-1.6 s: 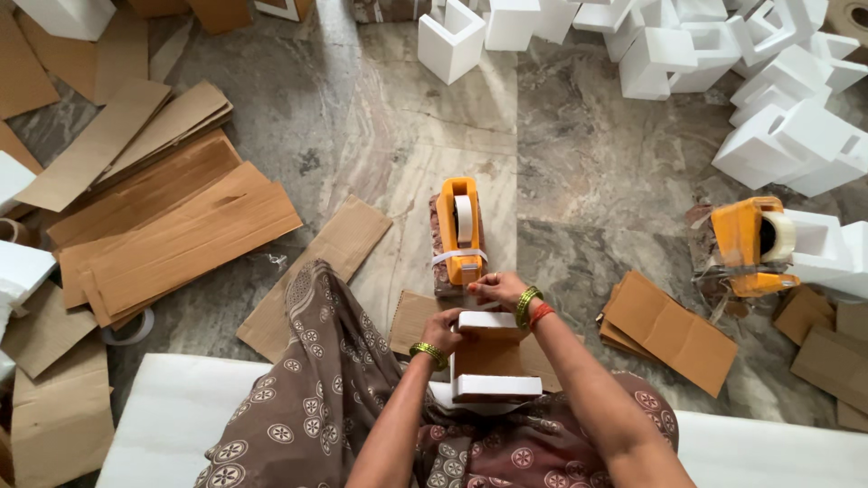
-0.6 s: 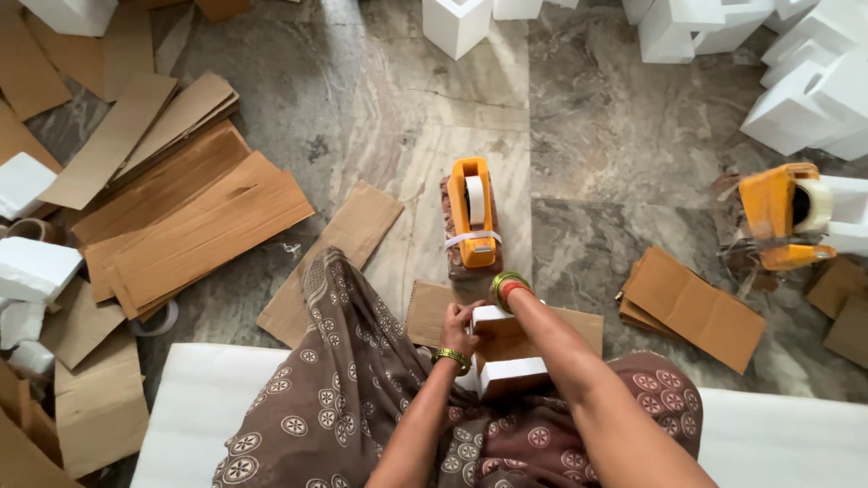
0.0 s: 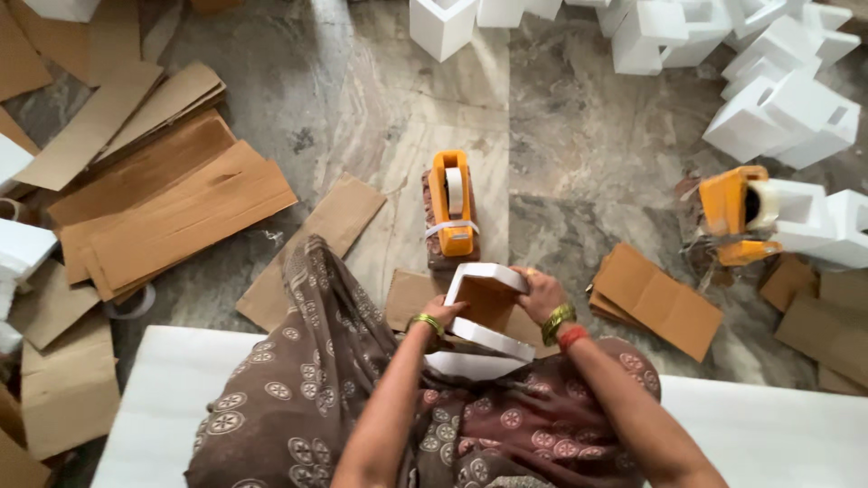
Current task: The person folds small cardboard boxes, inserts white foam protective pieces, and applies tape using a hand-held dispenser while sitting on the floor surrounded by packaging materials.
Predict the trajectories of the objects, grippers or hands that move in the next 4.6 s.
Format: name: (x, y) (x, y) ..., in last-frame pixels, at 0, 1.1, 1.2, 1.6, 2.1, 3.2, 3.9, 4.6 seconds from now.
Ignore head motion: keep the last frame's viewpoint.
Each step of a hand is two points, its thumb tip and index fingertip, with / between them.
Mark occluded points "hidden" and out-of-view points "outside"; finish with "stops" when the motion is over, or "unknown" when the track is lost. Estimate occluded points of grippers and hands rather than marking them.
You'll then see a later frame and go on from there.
white foam channel with cardboard lining: (488, 312) (480, 305) (478, 303) (482, 302) (484, 303) (474, 315) (478, 314) (487, 345)
left hand: (466, 305)/(461, 306) (460, 285)/(459, 267) (460, 287)/(460, 268) (459, 286)/(461, 267) (462, 288)/(462, 268) (455, 302)/(449, 284) (457, 302)/(451, 284) (469, 343)/(468, 321)
right hand: (516, 295)/(513, 270) (477, 264)/(475, 273) (481, 290)/(477, 298) (480, 312)/(487, 297) (474, 295)/(477, 293) (455, 258)/(465, 269) (455, 249)/(463, 256) (466, 305)/(475, 292)

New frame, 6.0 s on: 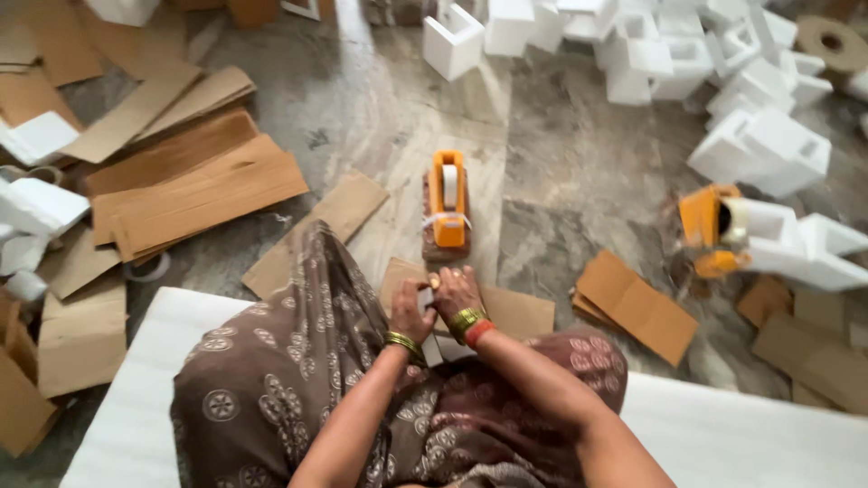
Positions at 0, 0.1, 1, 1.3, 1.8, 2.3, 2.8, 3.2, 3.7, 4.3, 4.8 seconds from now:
white U-shaped foam piece: hidden hidden hidden (819, 364) outside (667, 256) (515, 278) (479, 285) (441, 278) (446, 283) (452, 280)
long tan cardboard strip: (472, 304) (472, 304) (472, 304) (472, 304) (472, 304) (472, 304) (440, 284) (443, 289) (438, 289) (443, 299) (446, 299)
left hand: (431, 308)/(425, 284) (437, 309)/(431, 284) (390, 269)/(384, 267) (372, 302)/(348, 290) (367, 322)/(348, 311) (385, 309)/(365, 283) (389, 296)/(364, 275) (389, 275)/(378, 276) (417, 265)/(417, 264) (432, 297)/(410, 263) (433, 297)/(414, 260)
right hand: (434, 296)/(436, 286) (435, 296)/(439, 283) (447, 8)/outside (623, 242)/(626, 225) (845, 420)/outside (658, 284)/(684, 258) (472, 284)/(508, 245) (445, 275)/(457, 287) (413, 263)/(425, 268) (525, 294)/(533, 295) (521, 312)/(527, 311)

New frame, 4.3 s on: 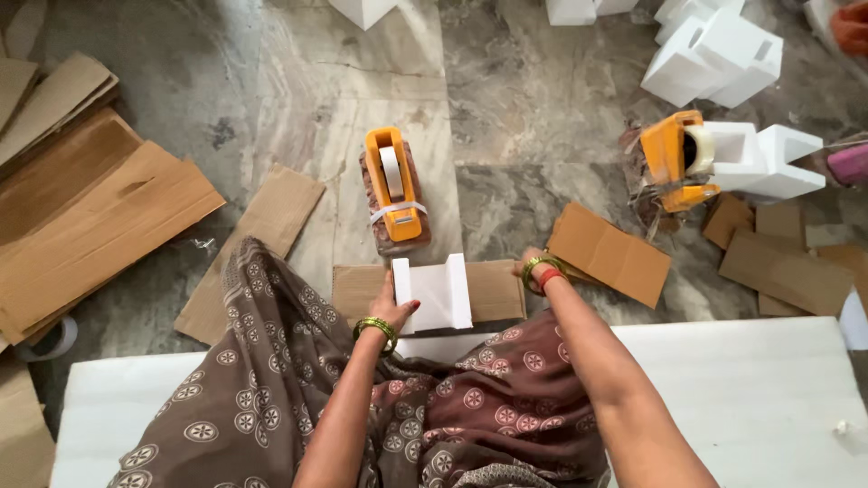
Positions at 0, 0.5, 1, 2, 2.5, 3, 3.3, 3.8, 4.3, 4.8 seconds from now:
white U-shaped foam piece: (433, 294) (439, 293) (440, 292) (430, 289) (410, 283) (419, 292) (407, 290) (423, 287) (431, 282) (432, 282)
left hand: (418, 301)/(386, 267) (420, 302)/(389, 265) (420, 303)/(390, 267) (427, 303)/(375, 258) (391, 299)/(364, 287) (402, 325)/(382, 305) (382, 332)/(372, 319) (398, 338)/(404, 255) (400, 343)/(418, 256) (400, 344)/(417, 260)
right hand: (514, 273)/(522, 271) (513, 291)/(518, 287) (512, 293)/(516, 286) (453, 291)/(467, 261) (435, 269)/(434, 240) (440, 268)/(428, 244) (415, 257)/(394, 251) (412, 255)/(399, 248) (573, 211)/(570, 212) (607, 269)/(624, 230)

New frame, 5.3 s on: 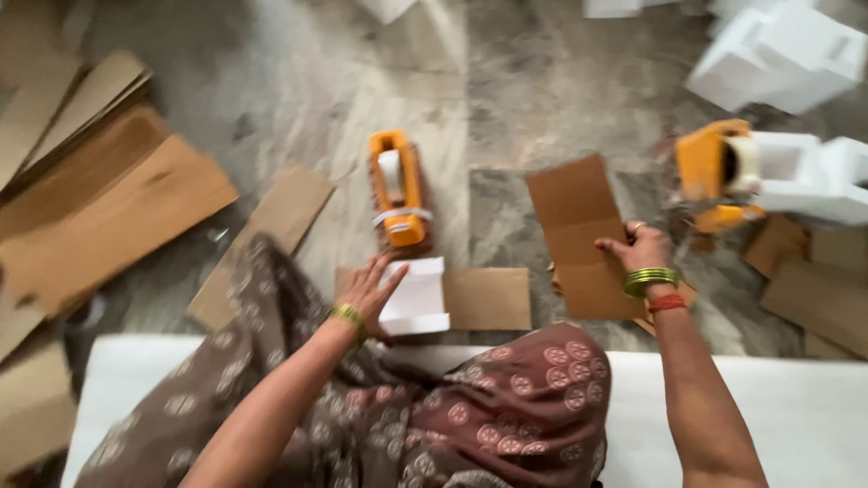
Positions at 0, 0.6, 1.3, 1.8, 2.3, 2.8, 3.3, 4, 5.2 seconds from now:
white U-shaped foam piece: (412, 296) (391, 295) (416, 291) (431, 289) (431, 287) (428, 284) (424, 285) (425, 292) (425, 294)
creased brown cardboard sheet: (586, 240) (430, 277) (429, 276) (432, 286) (429, 284) (426, 283) (423, 286) (421, 292) (424, 294)
left hand: (389, 344)/(405, 262) (410, 325)/(383, 248) (396, 268)/(387, 261) (411, 267)/(395, 257) (408, 265)/(406, 243) (408, 264)/(407, 247) (412, 270)/(401, 246) (404, 272)/(416, 252) (395, 276)/(417, 254)
right hand: (601, 246)/(614, 234) (439, 284)/(451, 269) (440, 282)/(441, 275) (440, 278)/(444, 276) (438, 285)/(454, 275) (460, 256)/(461, 242) (446, 263)/(443, 241) (429, 209)/(436, 214) (451, 262)/(456, 248)

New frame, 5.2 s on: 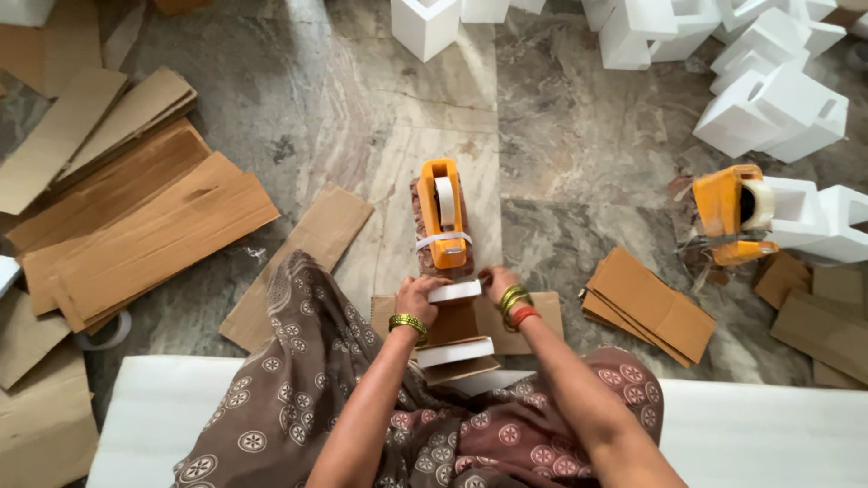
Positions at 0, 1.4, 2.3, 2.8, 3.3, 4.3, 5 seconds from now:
white U-shaped foam piece: (453, 323) (476, 323) (476, 321) (474, 326) (476, 325) (473, 322) (472, 318)
creased brown cardboard sheet: (453, 323) (472, 323) (460, 327) (470, 325) stops
left hand: (427, 305)/(449, 283) (457, 303)/(458, 281) (454, 308)/(460, 282) (439, 304)/(448, 287) (442, 307)/(452, 282) (438, 313)/(422, 299) (452, 323)/(428, 283)
right hand: (475, 291)/(480, 277) (451, 231)/(464, 239) (465, 312)/(463, 302) (468, 273)/(477, 272) (453, 258)/(456, 265) (478, 296)/(491, 284) (488, 300)/(504, 308)

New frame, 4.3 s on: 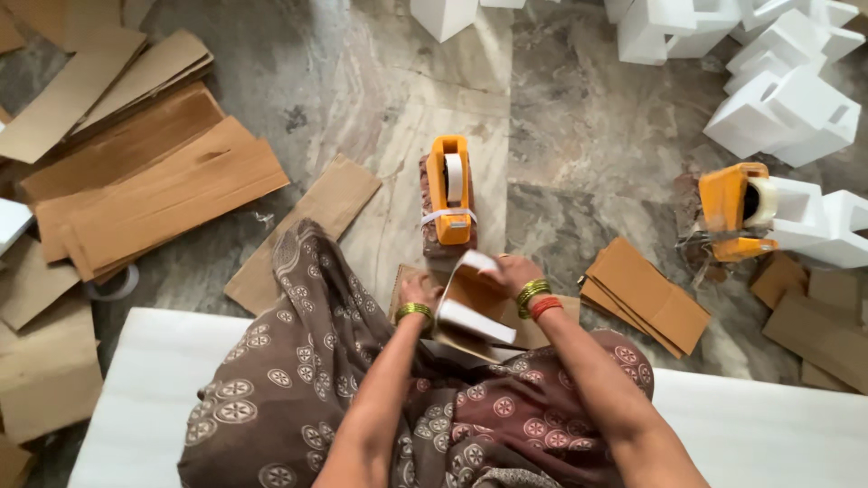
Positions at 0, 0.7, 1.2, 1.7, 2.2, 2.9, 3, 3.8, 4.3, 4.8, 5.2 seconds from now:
white U-shaped foam piece: (475, 298) (474, 294) (457, 300) (456, 298) (460, 300) (458, 298) (458, 300) (460, 299) (457, 301) (467, 296) (477, 298)
creased brown cardboard sheet: (475, 296) (473, 298) (454, 300) (453, 298) (459, 300) (455, 298) (456, 300) (460, 299) (457, 301) (464, 298) (473, 301)
left hand: (441, 289)/(425, 274) (454, 298)/(433, 258) (433, 278)/(461, 256) (439, 273)/(459, 254) (441, 281)/(455, 259) (439, 277)/(460, 257) (437, 279)/(459, 260) (437, 280)/(457, 259) (434, 278)/(455, 259) (440, 274)/(449, 254) (451, 278)/(461, 257)
right hand: (481, 272)/(495, 262) (492, 276)/(506, 285) (480, 281)/(473, 248) (489, 281)/(470, 254) (457, 214)/(463, 223) (473, 293)/(478, 284) (477, 287)/(481, 275) (465, 235)/(465, 241) (456, 245)/(458, 247) (487, 259)/(498, 257) (461, 210)/(469, 221)

